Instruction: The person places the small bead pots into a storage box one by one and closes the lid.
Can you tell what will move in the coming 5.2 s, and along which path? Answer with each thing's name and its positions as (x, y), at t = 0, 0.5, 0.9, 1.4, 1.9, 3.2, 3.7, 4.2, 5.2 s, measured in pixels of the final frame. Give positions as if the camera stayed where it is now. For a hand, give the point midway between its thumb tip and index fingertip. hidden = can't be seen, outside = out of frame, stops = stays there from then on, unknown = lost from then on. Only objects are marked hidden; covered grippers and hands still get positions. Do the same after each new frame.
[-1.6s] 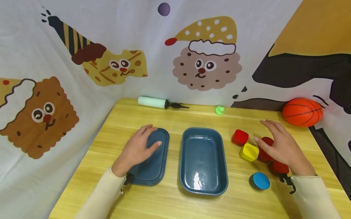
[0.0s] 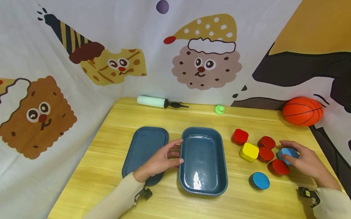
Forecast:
light blue square pot: (288, 155) (287, 155) (289, 147) (271, 141) (254, 138) (200, 165) (194, 177) (191, 180) (192, 180)
right hand: (282, 148) (286, 151) (288, 145) (270, 139) (253, 138) (198, 165) (191, 179) (188, 182) (195, 168)

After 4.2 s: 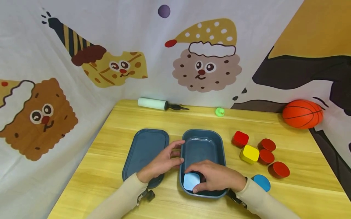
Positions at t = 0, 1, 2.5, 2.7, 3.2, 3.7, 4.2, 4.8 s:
red round pot: (279, 170) (279, 170) (279, 170) (279, 170) (279, 170) (278, 170) (280, 170) (272, 155)
right hand: (189, 184) (195, 170) (266, 144) (271, 146) (277, 154) (275, 164) (278, 169) (271, 154)

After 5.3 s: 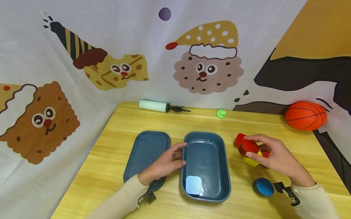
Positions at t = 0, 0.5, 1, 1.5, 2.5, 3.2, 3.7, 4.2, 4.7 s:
red round pot: (249, 148) (226, 152) (216, 167) (212, 183) (210, 184) stops
right hand: (247, 148) (224, 153) (211, 169) (208, 186) (206, 186) (220, 170) (239, 162) (257, 166) (261, 178)

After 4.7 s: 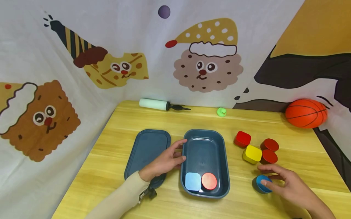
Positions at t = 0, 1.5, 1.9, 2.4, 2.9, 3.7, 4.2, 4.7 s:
blue round pot: (263, 184) (246, 158) (231, 149) (206, 152) (192, 161) (190, 164) stops
right hand: (261, 175) (242, 159) (227, 150) (203, 153) (189, 163) (188, 164) (194, 157) (207, 149)

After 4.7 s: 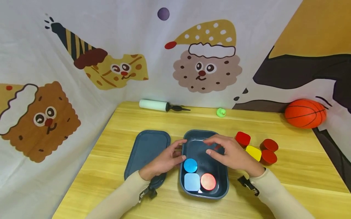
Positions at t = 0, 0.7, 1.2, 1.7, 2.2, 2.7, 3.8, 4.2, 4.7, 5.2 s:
red round pot: (269, 145) (269, 145) (269, 145) (270, 144) (271, 144) (267, 138) (224, 139) (211, 150) (206, 161) (204, 165)
right hand: (206, 149) (241, 139) (260, 135) (264, 140) (268, 141) (264, 135) (221, 140) (208, 152) (202, 162) (202, 167)

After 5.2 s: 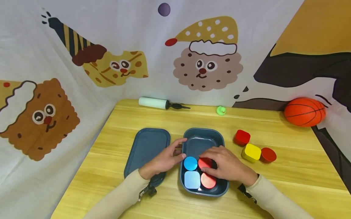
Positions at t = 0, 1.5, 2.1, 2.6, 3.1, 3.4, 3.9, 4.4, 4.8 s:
red square pot: (242, 137) (242, 137) (242, 137) (242, 136) (240, 133) (235, 130) (217, 134) (200, 142) (193, 149)
right hand: (202, 165) (234, 134) (241, 133) (241, 135) (238, 132) (233, 130) (214, 134) (197, 144) (189, 150)

